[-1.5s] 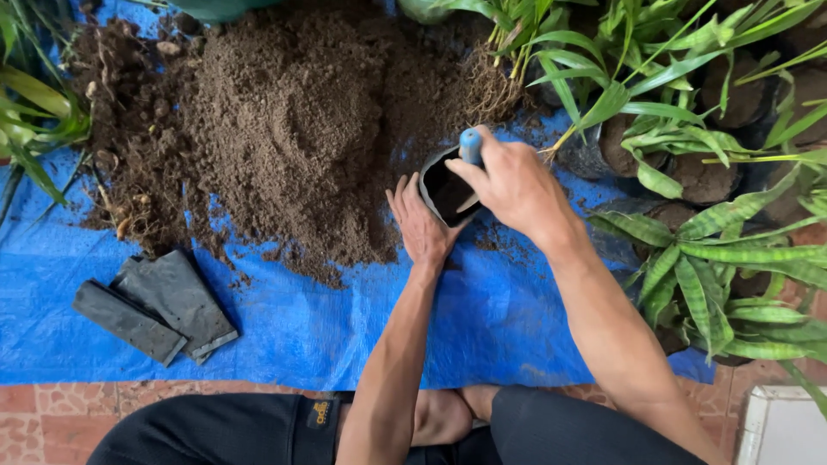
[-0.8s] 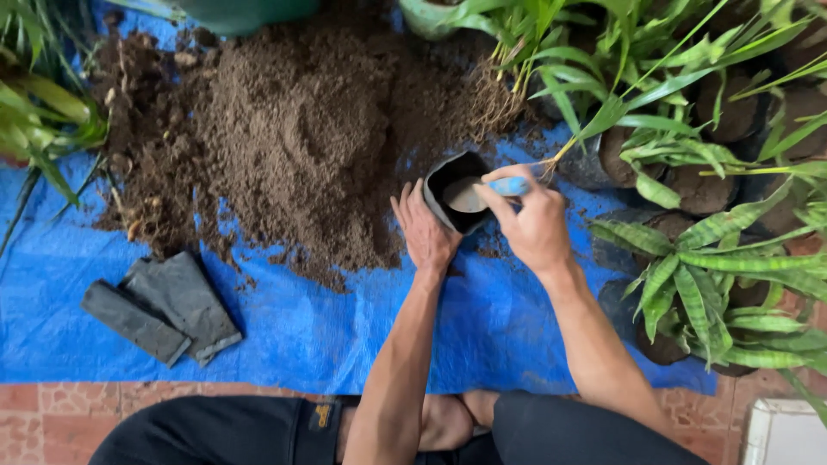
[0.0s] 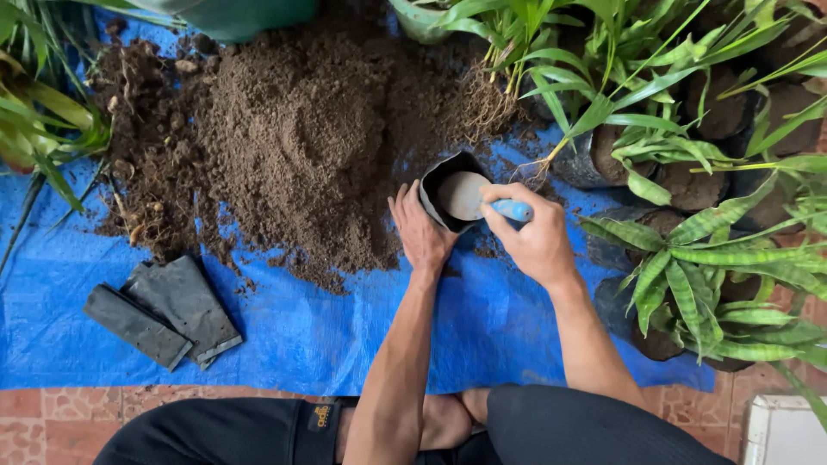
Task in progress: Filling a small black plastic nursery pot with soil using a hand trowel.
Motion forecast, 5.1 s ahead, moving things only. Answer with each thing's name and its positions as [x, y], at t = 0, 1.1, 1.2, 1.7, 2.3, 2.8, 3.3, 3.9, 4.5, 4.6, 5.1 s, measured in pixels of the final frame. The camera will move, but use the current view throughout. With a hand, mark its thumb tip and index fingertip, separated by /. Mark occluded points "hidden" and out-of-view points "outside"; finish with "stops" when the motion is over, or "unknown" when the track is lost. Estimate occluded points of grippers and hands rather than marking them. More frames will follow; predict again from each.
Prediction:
hand trowel with blue handle: [487, 201] [490, 199] [492, 199] [492, 205] [475, 209] [492, 216] [485, 217] [479, 217] [483, 202] stops
right hand: [485, 207]/[482, 200] [489, 211]/[478, 208] [491, 217]/[480, 216] [486, 223]/[473, 216] [489, 246]/[460, 248] [495, 248]/[477, 252] [491, 240]/[482, 246] [480, 236]/[475, 227] [475, 209]/[479, 197] [477, 204]/[480, 195] [476, 202]/[483, 193]

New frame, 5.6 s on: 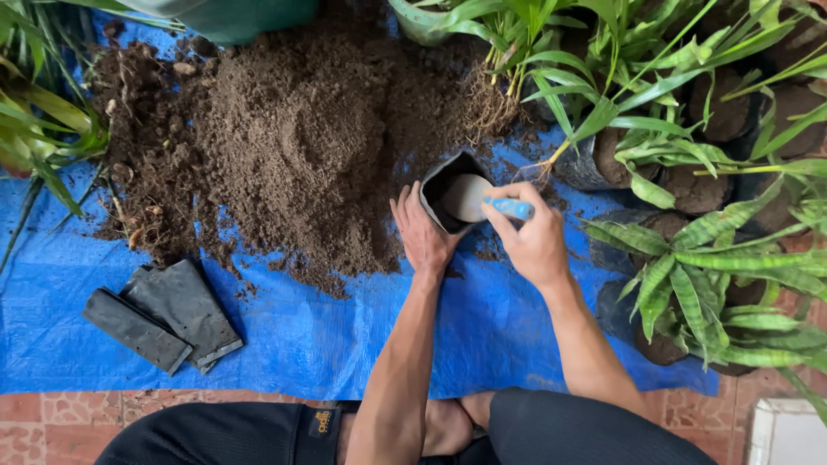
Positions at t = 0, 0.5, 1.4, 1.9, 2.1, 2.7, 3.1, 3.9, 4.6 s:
hand trowel with blue handle: [488, 201] [488, 202] [482, 203] [481, 200] [483, 201] [483, 198] [481, 203] [480, 206] [477, 215]
right hand: [485, 206]/[492, 197] [487, 206]/[494, 198] [476, 208]/[483, 199] [483, 213]/[477, 207] [496, 220]/[486, 220] [505, 214]/[492, 218] [508, 225]/[496, 228] [488, 224]/[486, 218] [477, 224]/[478, 210]

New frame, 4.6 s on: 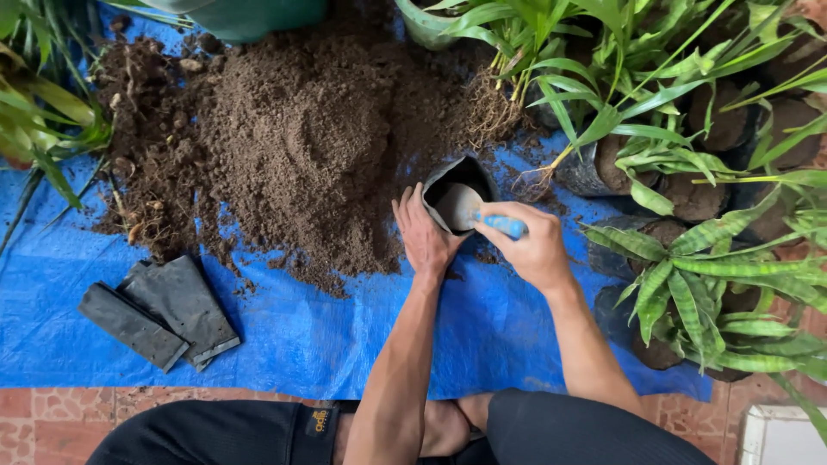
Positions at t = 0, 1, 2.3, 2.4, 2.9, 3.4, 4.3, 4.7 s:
hand trowel with blue handle: [479, 216] [482, 212] [474, 285] [466, 286] [433, 232] [402, 261] [413, 249] [424, 257]
left hand: [475, 229]/[420, 182] [474, 226]/[421, 181] [385, 234]/[380, 214] [340, 226]/[329, 209] [309, 239]/[282, 232] [355, 241]/[329, 231] [361, 244]/[350, 225] [343, 242]/[342, 217]
right hand: [479, 225]/[481, 211] [477, 216]/[489, 209] [486, 304]/[482, 292] [487, 306]/[486, 287] [432, 258]/[439, 237] [405, 285]/[403, 260] [420, 264]/[424, 245] [440, 263]/[437, 252]

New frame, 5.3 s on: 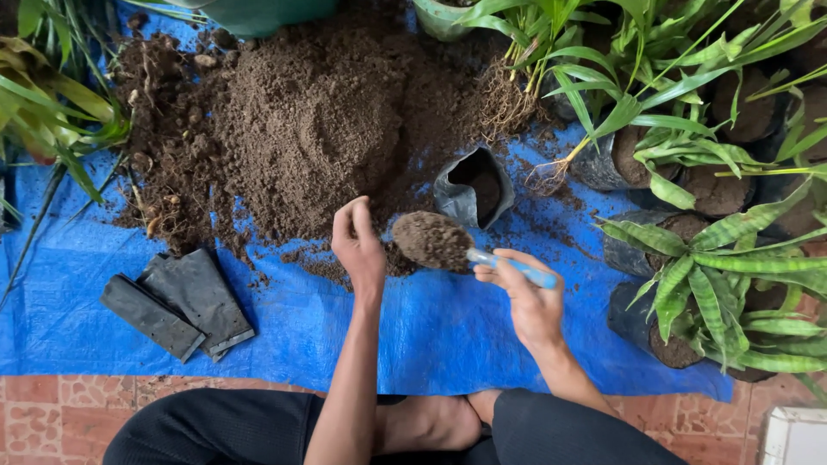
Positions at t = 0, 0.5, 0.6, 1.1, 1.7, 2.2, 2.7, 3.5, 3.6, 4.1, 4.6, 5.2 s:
hand trowel with blue handle: [473, 256] [539, 268] [545, 261] [537, 221] [516, 196] [517, 196] [507, 202] [507, 200] [506, 197] [497, 197] stops
left hand: [357, 204]/[365, 196] [456, 199]/[469, 176] [453, 198]/[459, 192] [432, 215]/[439, 205] [435, 211]/[436, 206] [471, 239]/[426, 165] [473, 233]/[437, 168] stops
right hand: [499, 264]/[496, 252] [577, 280]/[568, 264] [586, 275]/[576, 258] [566, 228]/[562, 216] [516, 196]/[518, 189] [517, 196]/[523, 191] [501, 201]/[509, 196] [497, 202]/[507, 194] [498, 196]/[507, 189] [487, 198]/[496, 188] stops

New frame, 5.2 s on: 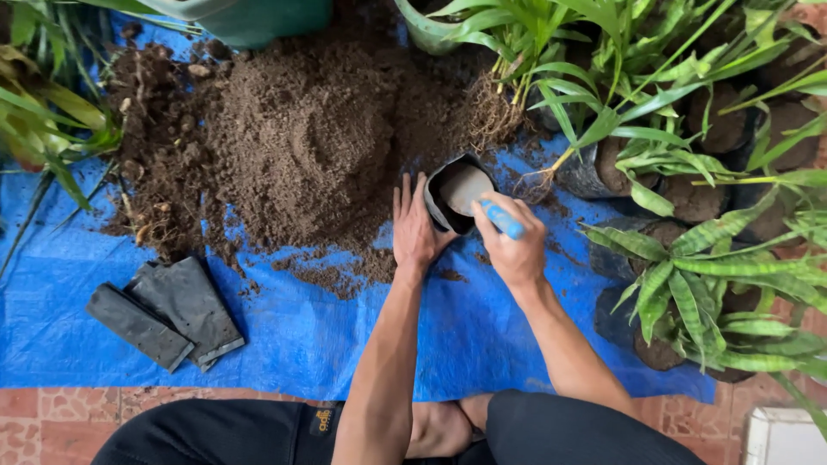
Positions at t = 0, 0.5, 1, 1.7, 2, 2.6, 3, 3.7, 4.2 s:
hand trowel with blue handle: [482, 203] [485, 205] [484, 200] [492, 195] [483, 190] [471, 221] [471, 216] [476, 212] [494, 186]
right hand: [475, 204]/[481, 196] [475, 208]/[485, 197] [477, 204]/[484, 195] [490, 204]/[483, 192] [494, 198]/[471, 181] [461, 245]/[448, 231] [453, 247]/[447, 235] [464, 239]/[451, 230] [487, 199]/[490, 185]

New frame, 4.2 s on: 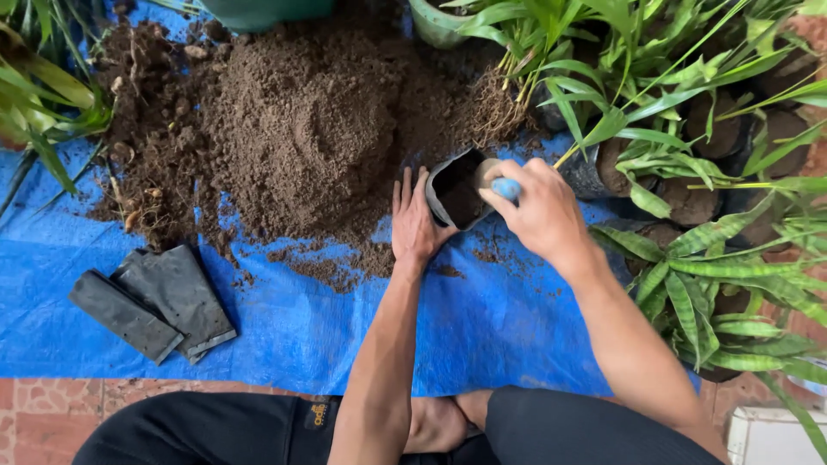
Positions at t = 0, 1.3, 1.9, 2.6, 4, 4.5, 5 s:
hand trowel with blue handle: [495, 182] [467, 164] [475, 160] [478, 175] [486, 185] [496, 183] [492, 180]
right hand: [488, 195]/[490, 181] [452, 169]/[470, 145] [458, 167]/[479, 153] [462, 175]/[486, 175] [476, 178]/[487, 187] [487, 173]/[491, 180] [483, 170]/[490, 176]

